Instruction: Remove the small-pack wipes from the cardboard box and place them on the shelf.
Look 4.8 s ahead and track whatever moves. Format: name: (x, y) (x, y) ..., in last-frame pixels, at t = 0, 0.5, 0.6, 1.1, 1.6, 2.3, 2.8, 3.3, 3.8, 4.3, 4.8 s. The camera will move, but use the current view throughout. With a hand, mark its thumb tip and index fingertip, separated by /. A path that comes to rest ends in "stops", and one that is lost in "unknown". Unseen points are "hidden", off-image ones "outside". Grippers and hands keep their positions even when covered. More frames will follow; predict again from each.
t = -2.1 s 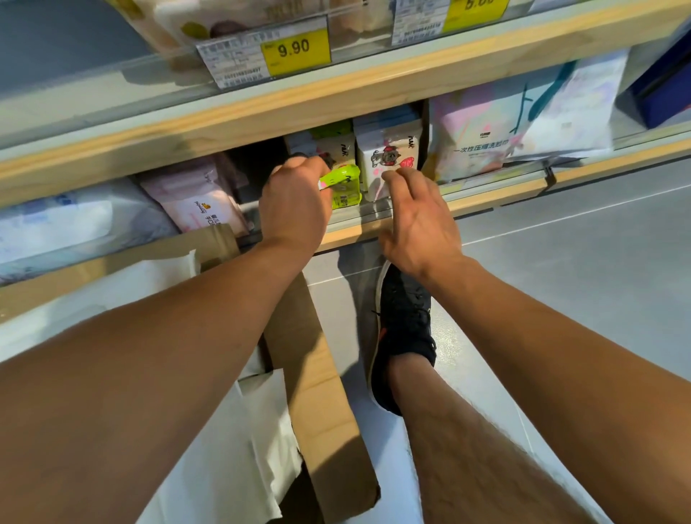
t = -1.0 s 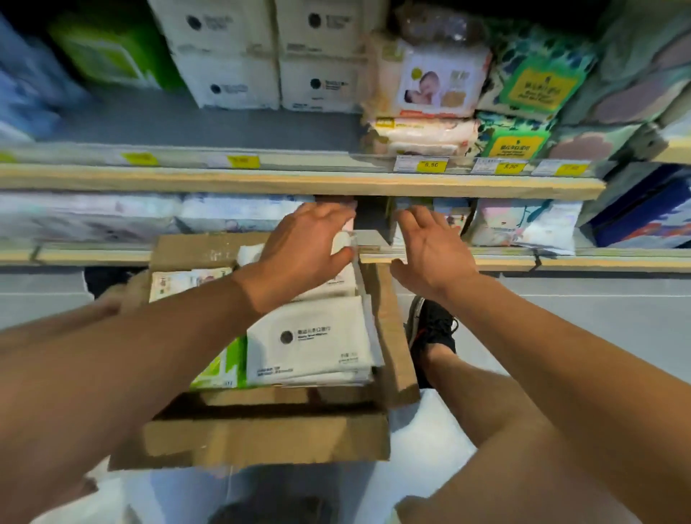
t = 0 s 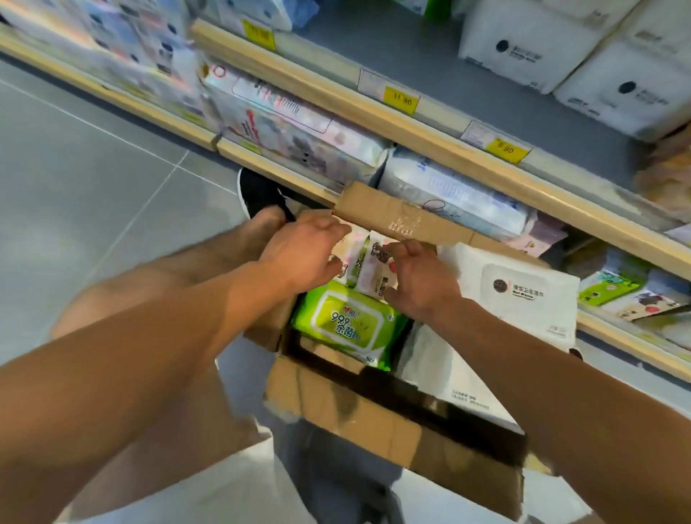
small pink cartoon wipes pack: (345, 251) (349, 253) (350, 252) (338, 258) (377, 235) (674, 297) (651, 327) (627, 320) (638, 301) (623, 298) (615, 297)
small pink cartoon wipes pack: (377, 266) (372, 265) (372, 266) (378, 275) (466, 247) outside outside (637, 311) (659, 316) (658, 316) (664, 323)
left hand: (341, 263)/(347, 226) (338, 259)/(351, 218) (338, 259)/(350, 215) (327, 241)/(335, 232) (366, 231)/(371, 213) (682, 291)/outside (650, 320)/(662, 316) (629, 313)/(629, 310) (632, 299)/(639, 292) (628, 289)/(627, 277) (680, 328)/outside
right hand: (385, 288)/(388, 246) (376, 276)/(383, 230) (377, 277)/(385, 232) (393, 260)/(389, 245) (503, 249)/(499, 234) outside outside (660, 316)/(654, 299) (668, 333)/(686, 311) (633, 341)/(665, 317) outside

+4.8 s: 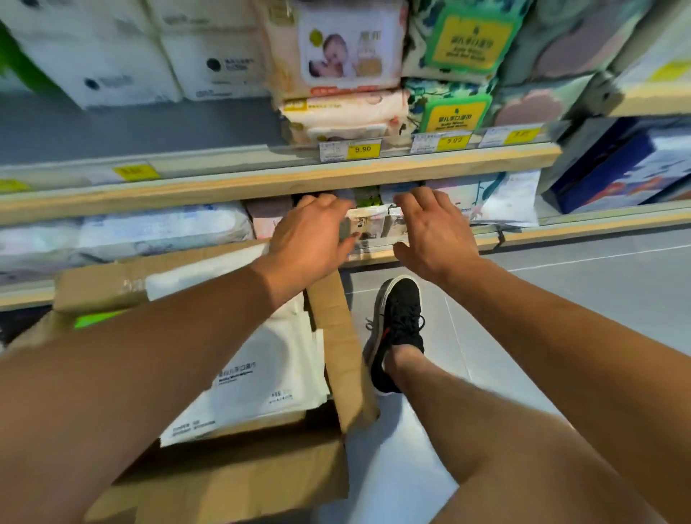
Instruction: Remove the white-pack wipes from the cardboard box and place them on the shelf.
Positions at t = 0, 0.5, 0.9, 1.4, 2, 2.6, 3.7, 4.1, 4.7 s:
white wet wipes pack: (248, 373) (248, 373) (248, 373) (243, 383) (248, 411) (265, 364) (258, 369) (229, 357) (154, 208)
white wet wipes pack: (205, 276) (205, 276) (205, 276) (205, 276) (205, 276) (239, 287) (215, 304) (79, 314) outside
left hand: (353, 235)/(349, 198) (185, 355)/(184, 299) (150, 416)/(143, 354) (188, 449)/(169, 364) (152, 449)/(148, 385) (210, 312)/(196, 260) (207, 349)/(209, 273) (85, 363)/(33, 293) outside
right hand: (397, 244)/(399, 198) (245, 360)/(242, 296) (213, 406)/(210, 340) (220, 426)/(214, 339) (215, 475)/(220, 373) (255, 416)/(233, 335) (257, 415)/(226, 336) (208, 404)/(229, 311) (124, 251)/(149, 143)

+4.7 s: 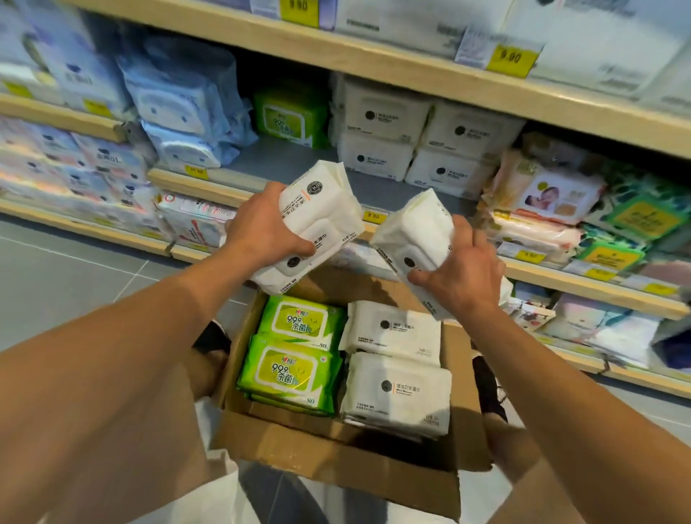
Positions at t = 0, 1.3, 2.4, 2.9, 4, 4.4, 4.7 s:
white wet wipes pack: (430, 251) (441, 184) (441, 193) stops
white wet wipes pack: (304, 224) (352, 188) (367, 161) (369, 161) (372, 182) stops
left hand: (318, 250)/(289, 198) (355, 211)/(338, 171) (392, 173)/(407, 162) (386, 188)/(396, 153) (365, 412)/(371, 348) (356, 420)/(374, 374) (374, 388)/(369, 358)
right hand: (409, 269)/(453, 218) (442, 197)/(442, 161) (415, 234)/(435, 195) (413, 240)/(431, 200) (401, 403)/(405, 357) (393, 432)/(393, 377) (394, 433)/(391, 372)

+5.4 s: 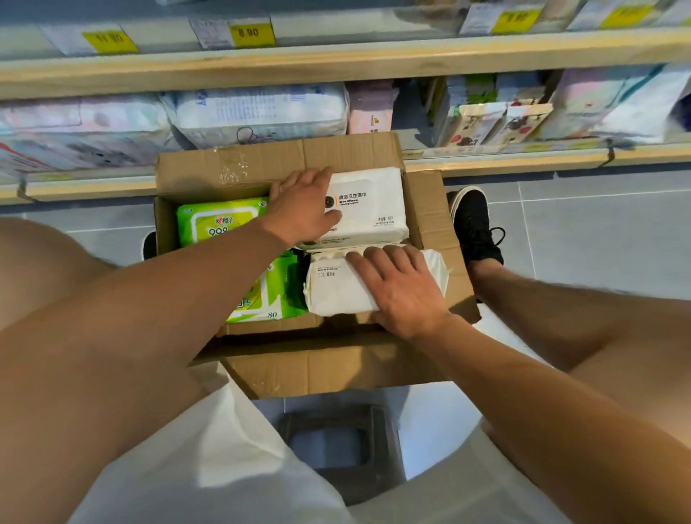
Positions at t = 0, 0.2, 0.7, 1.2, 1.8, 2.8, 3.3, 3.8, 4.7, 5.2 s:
white wet wipes pack: (369, 281) (369, 280) (370, 289) (361, 259) outside outside outside outside outside outside
white wet wipes pack: (354, 205) (349, 221) (343, 229) (276, 178) (115, 21) outside outside outside outside outside
left hand: (340, 214)/(328, 166) (343, 238)/(329, 199) (344, 253)/(343, 203) (283, 221)/(261, 137) (154, 93)/outside outside outside outside (265, 157)/(249, 96) (319, 286)/(318, 241)
right hand: (377, 308)/(357, 252) (374, 307)/(356, 251) (378, 313)/(353, 262) (359, 292)/(356, 221) (334, 54)/outside outside outside outside (329, 192)/(327, 120) (373, 299)/(368, 249)

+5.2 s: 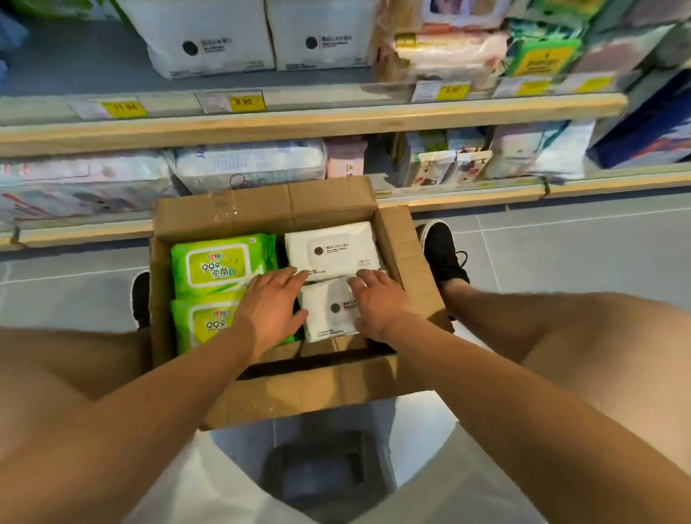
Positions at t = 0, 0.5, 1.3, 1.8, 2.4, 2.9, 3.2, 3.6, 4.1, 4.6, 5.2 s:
white wet wipes pack: (340, 308) (342, 311) (352, 331) (356, 334) (361, 313) (361, 204) (351, 108) (323, 14) (328, 37) (331, 43) (329, 37)
white wet wipes pack: (333, 251) (333, 251) (337, 247) (338, 269) (311, 225) (197, 165) (165, 127) (168, 101) (179, 99) (181, 102) (143, 29)
left hand: (306, 309)/(304, 268) (326, 326)/(314, 277) (317, 266)/(313, 233) (338, 292)/(330, 259) (320, 256)/(316, 187) (221, 201)/(183, 99) (199, 157)/(147, 59) (192, 135)/(150, 38) (198, 134)/(163, 40) (202, 137)/(164, 41) (176, 71)/outside
right hand: (356, 317)/(349, 273) (355, 309)/(347, 274) (343, 348)/(333, 295) (354, 356)/(345, 304) (356, 343)/(349, 283) (339, 243)/(349, 167) (324, 144)/(336, 52) (298, 40)/outside (308, 68)/outside (312, 74)/outside (314, 103)/(304, 6)

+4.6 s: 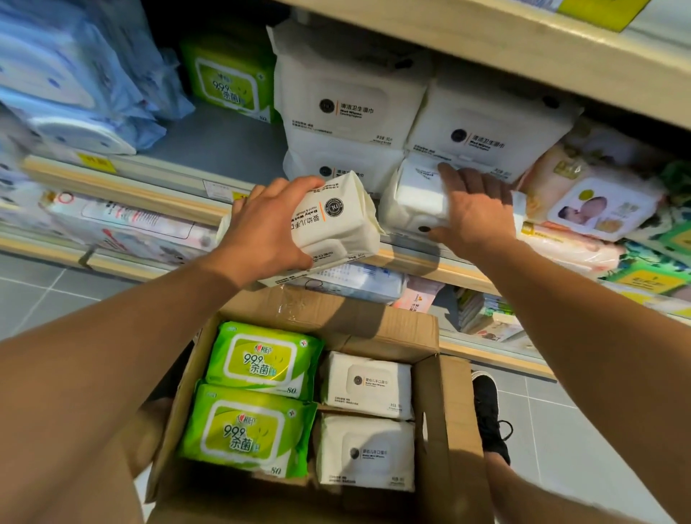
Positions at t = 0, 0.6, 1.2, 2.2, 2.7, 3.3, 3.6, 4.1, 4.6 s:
white wet wipes pack: (311, 229) (312, 174) (330, 161) (331, 200) (331, 200) hidden hidden hidden hidden
white wet wipes pack: (366, 452) (366, 452) (366, 452) (366, 452) (366, 452) (371, 449) (366, 466) (366, 477) (363, 483)
white wet wipes pack: (368, 386) (368, 386) (368, 386) (368, 386) (368, 386) (368, 386) (368, 386) (373, 384) (364, 420)
left hand: (315, 262)/(320, 180) (322, 209)/(335, 126) (326, 185)/(367, 128) (346, 365)/(349, 314) (357, 465)/(368, 413) (344, 481)/(352, 422) (344, 463)/(349, 461) (360, 401)/(368, 369) (362, 432)/(361, 396)
right hand: (426, 229)/(445, 161) (425, 260)/(450, 188) (415, 249)/(444, 186) (383, 382)/(404, 323) (381, 478)/(395, 420) (385, 477)/(390, 423) (373, 488)/(372, 423) (374, 506)/(366, 445) (382, 511)/(366, 453)

